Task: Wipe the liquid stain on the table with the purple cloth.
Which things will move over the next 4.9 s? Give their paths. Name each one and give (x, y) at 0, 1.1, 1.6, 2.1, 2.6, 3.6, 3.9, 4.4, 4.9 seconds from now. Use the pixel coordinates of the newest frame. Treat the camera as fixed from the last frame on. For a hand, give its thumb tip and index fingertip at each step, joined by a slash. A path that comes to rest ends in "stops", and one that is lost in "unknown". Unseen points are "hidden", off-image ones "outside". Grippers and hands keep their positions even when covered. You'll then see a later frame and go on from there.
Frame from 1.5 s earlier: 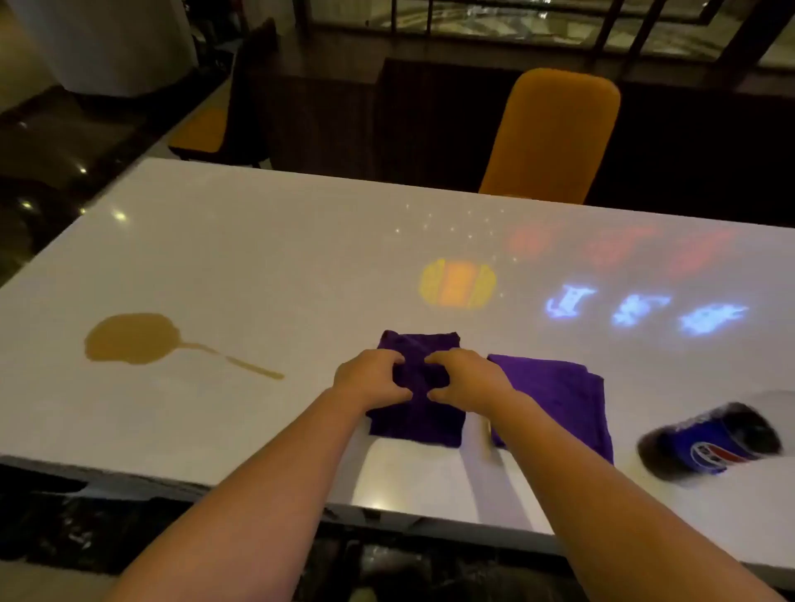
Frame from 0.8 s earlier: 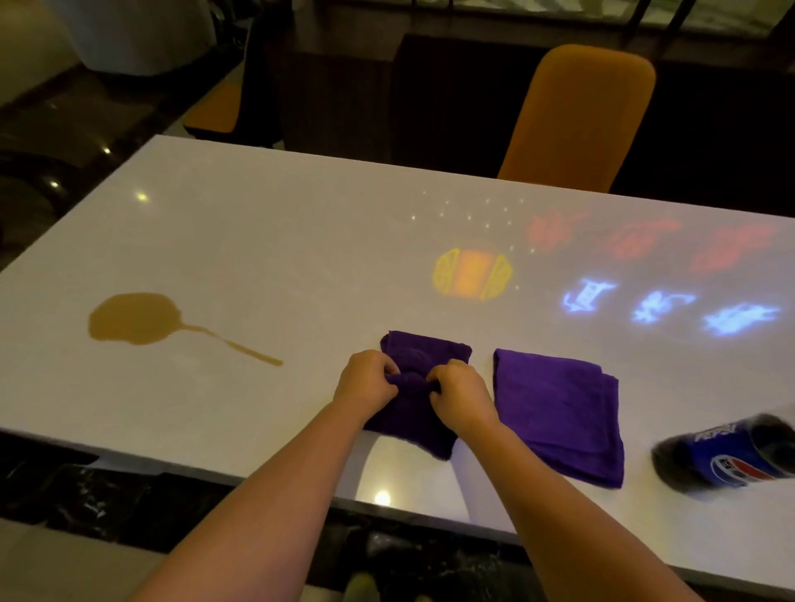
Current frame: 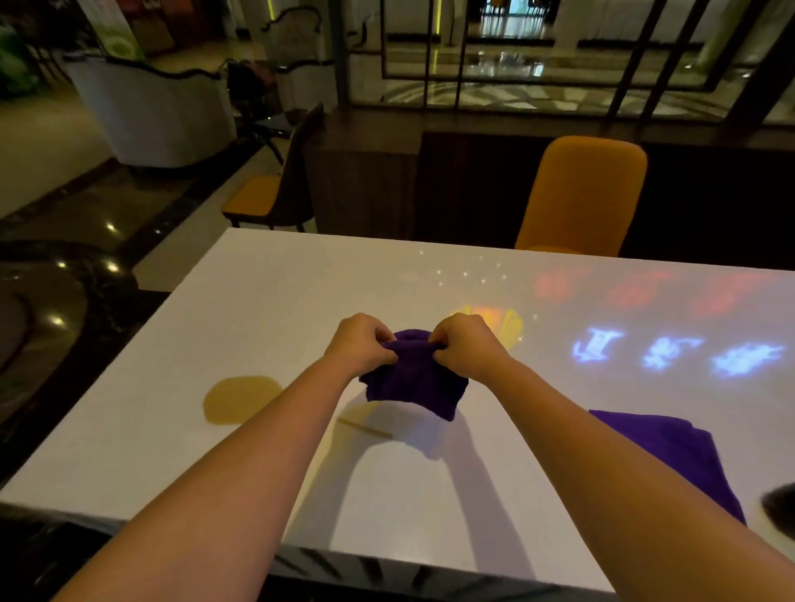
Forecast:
dark purple cloth: (416, 375) (370, 421) (376, 423) (349, 418) (372, 418) (277, 398) (223, 390) (271, 409) (215, 373)
left hand: (392, 359)/(395, 347) (354, 424)/(359, 400) (224, 429)/(188, 380) (214, 438)/(178, 390) (216, 439)/(178, 390) (187, 452)/(159, 388) (194, 454)/(172, 399) (185, 453)/(160, 390) (190, 454)/(170, 395)
right hand: (439, 348)/(429, 350) (368, 404)/(387, 376) (344, 411)/(373, 381) (316, 404)/(349, 377) (336, 406)/(368, 381) (277, 375)/(281, 371) (188, 381)/(208, 365) (247, 406)/(270, 387) (175, 378)/(197, 354)

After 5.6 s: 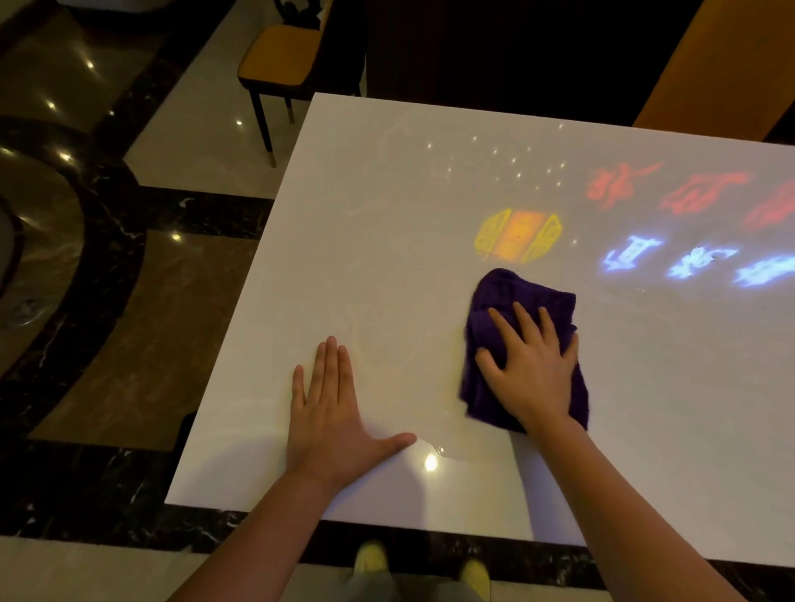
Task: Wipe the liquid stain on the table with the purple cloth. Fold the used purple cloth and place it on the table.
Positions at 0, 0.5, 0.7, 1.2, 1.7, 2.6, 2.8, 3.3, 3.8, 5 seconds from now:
dark purple cloth: (524, 351) (483, 343) (475, 346) (473, 369) (520, 395) (510, 299) (543, 358) (465, 353) (466, 357) outside
left hand: (414, 432)/(333, 341) (414, 430)/(334, 340) (415, 431)/(334, 340) (415, 429)/(336, 340) (415, 433)/(336, 339) (410, 435)/(338, 349) (408, 434)/(336, 348) (405, 420)/(338, 340) (446, 365)/(448, 316) outside
right hand: (471, 344)/(486, 305) (429, 352)/(447, 306) (440, 358)/(436, 321) (506, 344)/(507, 334) (470, 421)/(473, 348) (467, 298)/(488, 262) (488, 361)/(512, 319) (417, 338)/(434, 291) (473, 372)/(471, 327) outside

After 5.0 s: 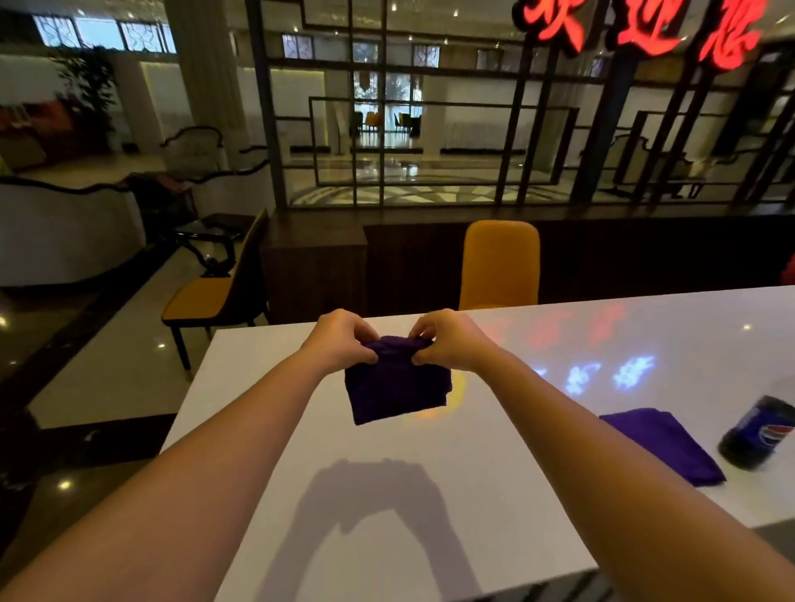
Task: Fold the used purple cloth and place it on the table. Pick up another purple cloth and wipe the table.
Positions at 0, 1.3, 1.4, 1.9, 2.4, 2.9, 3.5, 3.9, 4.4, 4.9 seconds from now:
dark purple cloth: (396, 379) (563, 451) (562, 461) (565, 466) (563, 458) stops
bright purple cloth: (665, 444) (665, 444) (665, 444) (665, 444) (665, 444) (650, 454) (650, 465) (636, 418) (581, 359) (480, 371)
left hand: (385, 354)/(390, 339) (559, 431)/(560, 423) (557, 442)/(556, 432) (570, 441)/(556, 425) (660, 392)/(634, 369) (653, 442)/(632, 424) (634, 444)/(633, 443) (629, 398)/(622, 393) (566, 341)/(558, 337) (463, 350)/(456, 342)
right hand: (420, 355)/(414, 337) (589, 429)/(575, 419) (587, 439)/(573, 429) (597, 435)/(580, 419) (683, 390)/(663, 365) (669, 438)/(648, 416) (667, 437)/(659, 438) (660, 390)/(652, 392) (595, 330)/(584, 328) (492, 336)/(482, 332)

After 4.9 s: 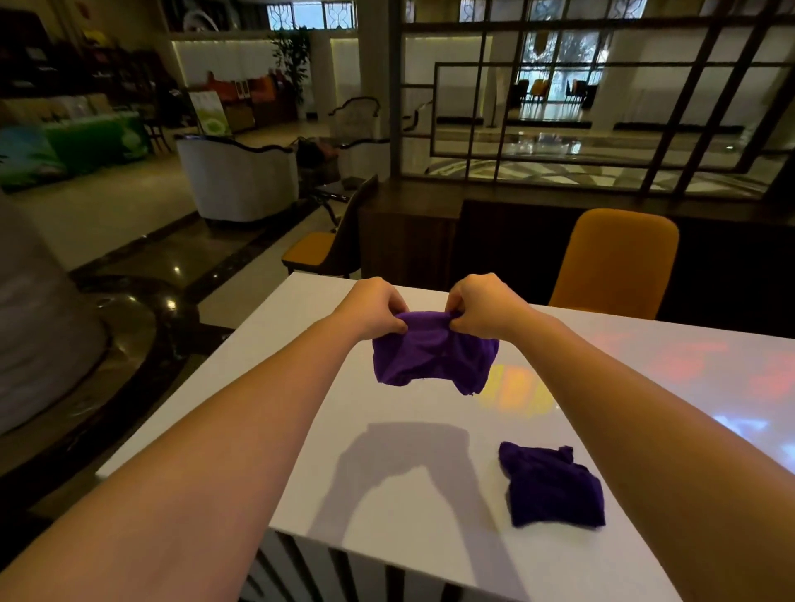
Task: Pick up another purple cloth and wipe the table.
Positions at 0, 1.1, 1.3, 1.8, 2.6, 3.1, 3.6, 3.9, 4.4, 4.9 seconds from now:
bright purple cloth: (432, 353) (380, 428) (379, 443) (385, 446) (336, 403) (446, 422) (277, 465) (379, 397) (265, 437) (334, 386)
left hand: (406, 324)/(409, 317) (361, 412)/(368, 408) (364, 420)/(370, 413) (240, 421)/(238, 398) (234, 423)/(241, 399) (234, 427)/(242, 405) (229, 418)/(236, 391) (223, 413)/(224, 388) (220, 413)/(220, 387) (227, 415)/(222, 387)
right hand: (449, 319)/(443, 313) (402, 413)/(399, 410) (384, 422)/(399, 423) (366, 453)/(379, 422) (317, 404)/(330, 383) (430, 401)/(454, 387) (245, 482)/(252, 450) (365, 383)/(378, 367) (236, 444)/(249, 419) (308, 386)/(322, 367)

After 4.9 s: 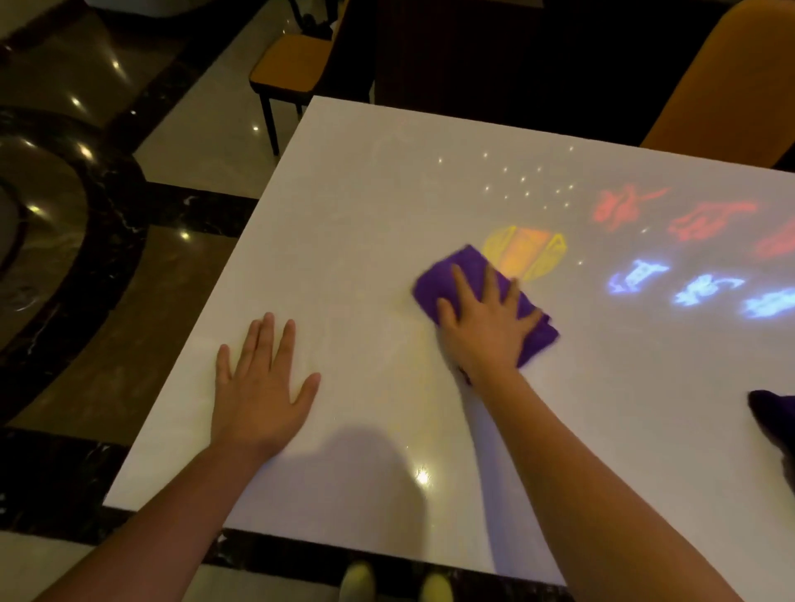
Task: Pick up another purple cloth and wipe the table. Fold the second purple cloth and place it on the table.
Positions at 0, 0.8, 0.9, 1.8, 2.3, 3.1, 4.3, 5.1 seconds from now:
bright purple cloth: (484, 310) (413, 334) (400, 355) (404, 420) (588, 301) outside outside outside
left hand: (310, 368)/(282, 316) (313, 368)/(286, 319) (313, 370)/(284, 318) (390, 379)/(388, 367) (577, 239)/(564, 224) outside outside outside
right hand: (430, 308)/(444, 273) (375, 340)/(381, 301) (367, 352)/(371, 307) (444, 395)/(443, 387) (657, 268)/(636, 243) outside outside outside

